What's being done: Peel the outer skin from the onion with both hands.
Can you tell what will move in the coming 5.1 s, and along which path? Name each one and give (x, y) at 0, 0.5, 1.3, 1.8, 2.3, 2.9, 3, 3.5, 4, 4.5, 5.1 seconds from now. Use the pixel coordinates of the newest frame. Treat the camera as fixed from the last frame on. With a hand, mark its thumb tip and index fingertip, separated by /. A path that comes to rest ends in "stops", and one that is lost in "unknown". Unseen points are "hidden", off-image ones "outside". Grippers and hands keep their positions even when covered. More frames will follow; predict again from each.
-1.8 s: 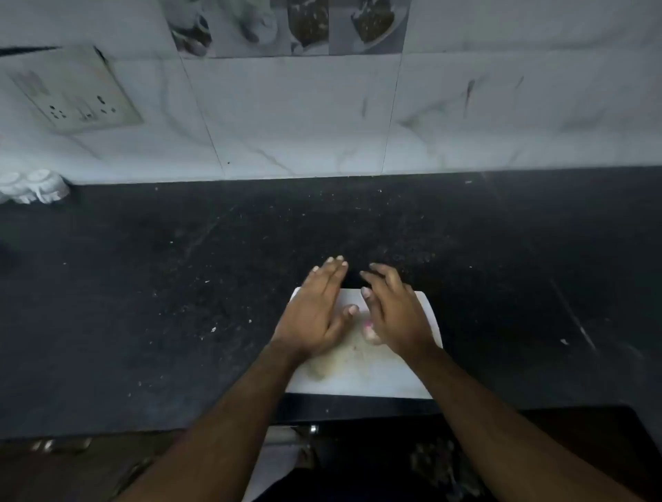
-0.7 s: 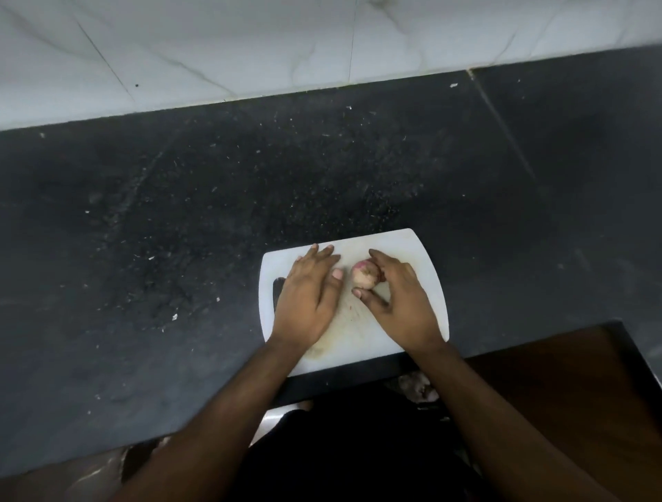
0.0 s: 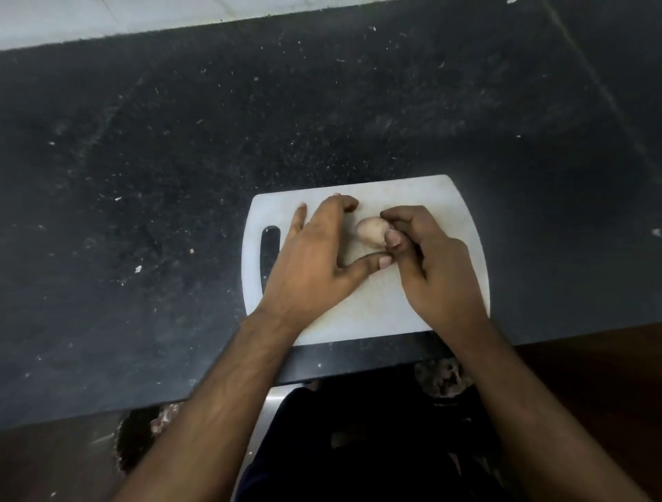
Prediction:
small red onion: (373, 232) (362, 232) (361, 230) (355, 230) (354, 223) (355, 233) (356, 233) (359, 237) (358, 239) (361, 238) (358, 233)
left hand: (385, 252)/(350, 207) (365, 255)/(365, 219) (376, 271)/(354, 245) (369, 258)/(347, 250) (364, 244)/(352, 233) (376, 263)/(366, 239) (375, 262)/(364, 240) (377, 261)/(364, 240) (372, 264)/(365, 242) (364, 266)/(365, 244) (372, 263)/(364, 237)
right hand: (395, 230)/(388, 215) (388, 245)/(372, 228) (390, 245)/(374, 226) (381, 239)/(381, 238) (395, 229)/(385, 233) (379, 242)/(385, 250) (381, 241)/(382, 250) (396, 230)/(391, 235) (380, 243)/(388, 250) (394, 229)/(399, 236) (386, 235)/(391, 237)

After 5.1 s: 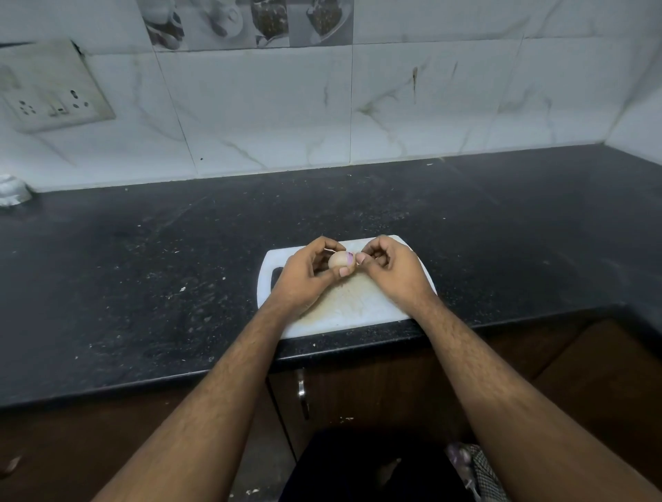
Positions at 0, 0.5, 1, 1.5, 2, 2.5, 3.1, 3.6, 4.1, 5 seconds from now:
left hand: (351, 270)/(345, 254) (340, 263)/(338, 248) (354, 279)/(350, 257) (352, 290)/(334, 256) (345, 284)/(333, 252) (347, 285)/(336, 256) (347, 284)/(332, 260) (347, 283)/(333, 255) (350, 286)/(342, 249) (349, 288)/(343, 253)
right hand: (359, 255)/(362, 257) (350, 265)/(351, 260) (357, 261)/(357, 262) (345, 266)/(348, 259) (343, 262)/(344, 260) (347, 268)/(349, 266) (348, 270)/(350, 274) (353, 264)/(348, 258) (349, 266)/(347, 268) (347, 268)/(344, 265)

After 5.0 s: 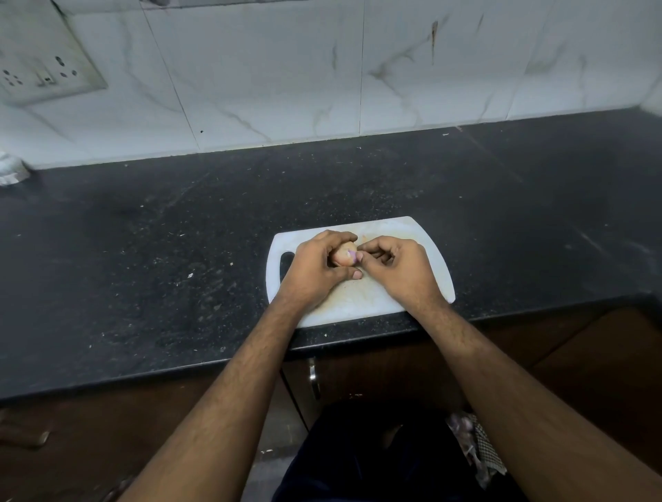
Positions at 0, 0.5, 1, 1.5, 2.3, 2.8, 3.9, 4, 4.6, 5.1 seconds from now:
right hand: (359, 255)/(356, 252) (358, 257)/(361, 259) (370, 249)/(366, 241) (369, 242)/(372, 252) (363, 250)/(360, 246) (362, 252)/(361, 251) (361, 251)/(361, 246) (362, 253)/(361, 248) (363, 254)/(365, 256) (363, 239)/(365, 241)

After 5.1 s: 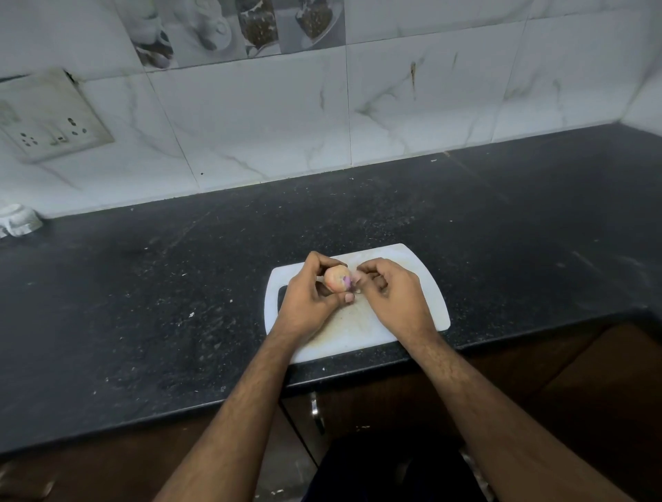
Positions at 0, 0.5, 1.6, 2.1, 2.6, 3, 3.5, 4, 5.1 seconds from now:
left hand: (356, 295)/(339, 270) (358, 300)/(338, 275) (355, 295)/(345, 267) (357, 295)/(349, 266) (351, 293)/(351, 266) (349, 295)/(350, 265) (349, 297)/(353, 267) (347, 298)/(345, 270) (355, 300)/(342, 277)
right hand: (355, 271)/(358, 271) (361, 268)/(365, 275) (367, 272)/(359, 270) (358, 278)/(357, 275) (358, 286)/(355, 282) (356, 285)/(354, 279) (358, 288)/(357, 285) (360, 285)/(362, 284) (355, 284)/(353, 280)

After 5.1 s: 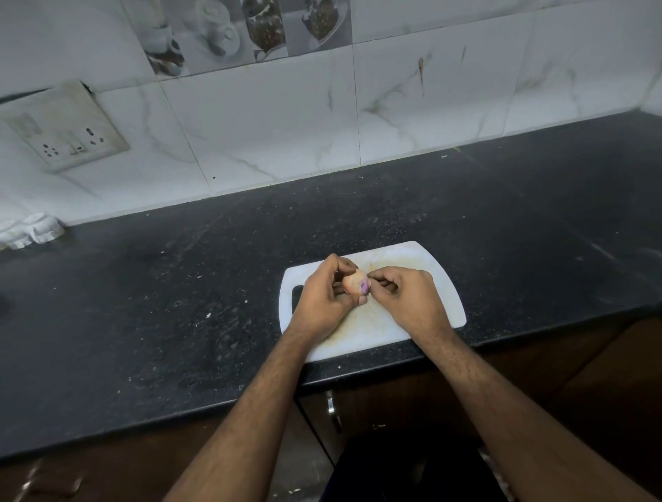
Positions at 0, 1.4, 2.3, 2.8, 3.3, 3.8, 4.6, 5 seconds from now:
small red onion: (356, 283) (355, 280) (355, 275) (345, 267) (352, 277) stops
left hand: (368, 298)/(355, 275) (364, 290)/(357, 268) (366, 283)/(355, 258) (351, 271)/(345, 251) (365, 289)/(351, 264) (363, 292)/(360, 265) (366, 286)/(356, 264) (365, 285)/(359, 267)
right hand: (368, 282)/(366, 279) (366, 270)/(369, 270) (377, 270)/(378, 280) (373, 275)/(376, 287) (374, 268)/(369, 268) (371, 274)/(370, 274) stops

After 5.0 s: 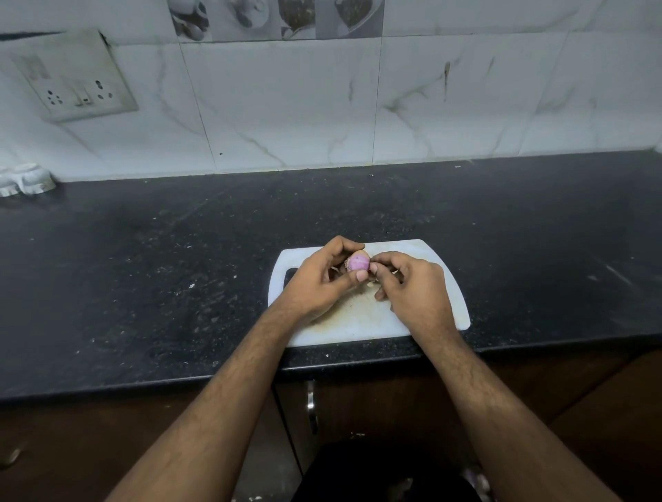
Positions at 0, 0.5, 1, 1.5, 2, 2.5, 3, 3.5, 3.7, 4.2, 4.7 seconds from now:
left hand: (366, 273)/(362, 254) (364, 268)/(366, 254) (350, 255)/(366, 256) (350, 248)/(358, 263) (353, 246)/(365, 262) (354, 249)/(365, 265) (366, 252)/(368, 264) (352, 243)/(364, 262) (356, 243)/(359, 258) (355, 249)/(356, 265) (355, 255)/(358, 266)
right hand: (375, 264)/(370, 260) (374, 268)/(374, 269) (380, 264)/(379, 267) (367, 261)/(371, 255) (368, 265)/(365, 259) (368, 266)/(363, 261) (371, 272)/(374, 275) (381, 257)/(375, 262) (367, 258)/(368, 260) (368, 264)/(364, 262) (371, 266)/(372, 269)

